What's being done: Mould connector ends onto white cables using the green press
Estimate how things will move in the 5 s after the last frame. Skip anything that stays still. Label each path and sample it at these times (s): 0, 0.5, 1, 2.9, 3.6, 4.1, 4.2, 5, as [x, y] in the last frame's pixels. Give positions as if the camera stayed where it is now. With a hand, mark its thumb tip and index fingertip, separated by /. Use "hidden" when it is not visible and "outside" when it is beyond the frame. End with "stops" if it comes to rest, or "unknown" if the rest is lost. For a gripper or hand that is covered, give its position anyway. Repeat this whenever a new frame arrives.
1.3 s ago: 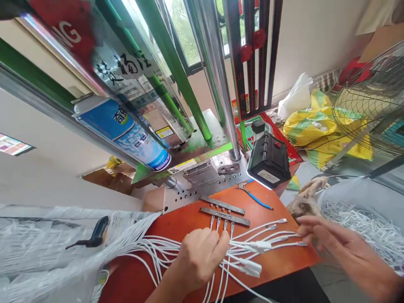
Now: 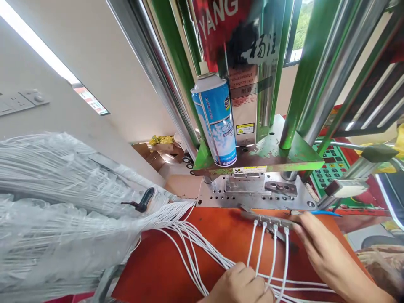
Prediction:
metal connector jig bar: [274, 231] [274, 231] [274, 231] [274, 231] [274, 231] [274, 231] [274, 231] [288, 237]
set of four white cables: [264, 271] [243, 203] [245, 208] [247, 211] stops
set of four white cables: hidden hidden hidden [248, 288] [261, 302] outside outside [264, 272]
left hand: [275, 294]/[264, 296] [259, 198]/[250, 201] [247, 188]/[248, 178] outside/[228, 280] outside outside outside [286, 250]/[278, 259]

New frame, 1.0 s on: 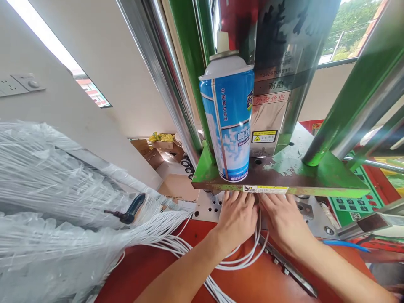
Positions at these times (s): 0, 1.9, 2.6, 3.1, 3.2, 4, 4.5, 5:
metal connector jig bar: [288, 268] [288, 268] [288, 268] [288, 268] [288, 268] [303, 274] [302, 272] [299, 276]
left hand: [254, 205]/[256, 193] outside outside outside outside [303, 295]/outside [310, 298]/outside outside
right hand: [262, 200]/[254, 193] outside outside unknown

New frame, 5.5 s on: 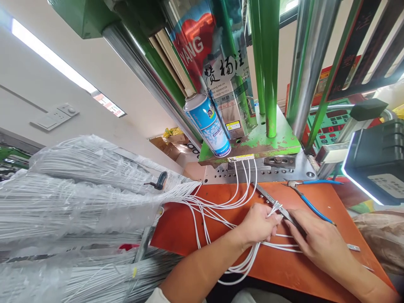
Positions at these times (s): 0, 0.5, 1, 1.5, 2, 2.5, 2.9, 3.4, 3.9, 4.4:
metal connector jig bar: [276, 205] [278, 205] [278, 206] [278, 202] [278, 204] [277, 204] [277, 204] [274, 206] [271, 203] [269, 203]
left hand: [287, 217]/[279, 226] [278, 213]/[269, 217] [275, 206]/[271, 216] [263, 205]/[259, 211] [268, 207]/[264, 214] [267, 203]/[264, 213] [258, 202]/[258, 210] [261, 197]/[258, 208] [265, 220]/[266, 225] [258, 201]/[255, 204]

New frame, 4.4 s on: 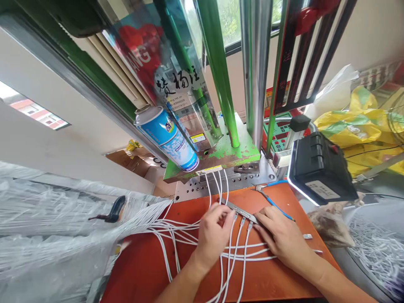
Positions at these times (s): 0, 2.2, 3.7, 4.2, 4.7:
metal connector jig bar: hidden [217, 163] [241, 198] stops
set of four white cables: [218, 189] [211, 197] [208, 245] [219, 249] [161, 198]
set of four white cables: [234, 248] [230, 263] [230, 263] [230, 263] [233, 244]
left hand: [231, 213]/[229, 217] [208, 174]/[216, 175] [208, 237]/[219, 228] [217, 241]/[226, 234] [235, 264]/[228, 231]
right hand: [257, 224]/[256, 224] [222, 154]/[225, 149] unknown

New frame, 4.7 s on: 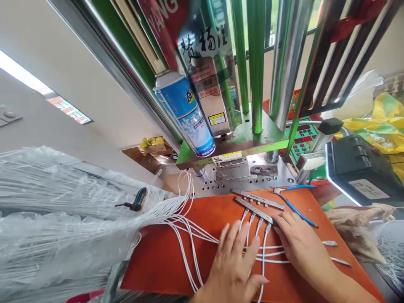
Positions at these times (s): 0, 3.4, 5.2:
large plastic-wrapped bundle of white cables: hidden outside [58, 202]
left hand: [254, 263]/[248, 229] outside outside
right hand: [276, 227]/[272, 227] outside unknown

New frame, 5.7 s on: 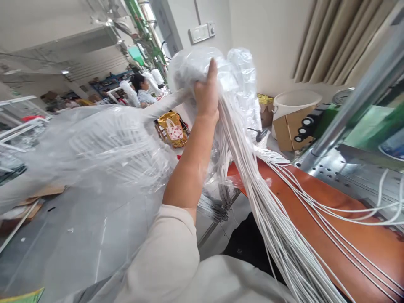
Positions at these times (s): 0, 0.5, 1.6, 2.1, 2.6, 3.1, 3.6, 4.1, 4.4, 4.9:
set of four white cables: [347, 248] [347, 248] [375, 256] outside [370, 288] [370, 244] [354, 246] [357, 250] [364, 253] [362, 250]
large plastic-wrapped bundle of white cables: [230, 135] [246, 156] [278, 168] stops
left hand: [196, 61]/[214, 73] [344, 242]/[330, 240] [396, 258]/[401, 267] outside outside outside outside/[403, 258] outside outside outside

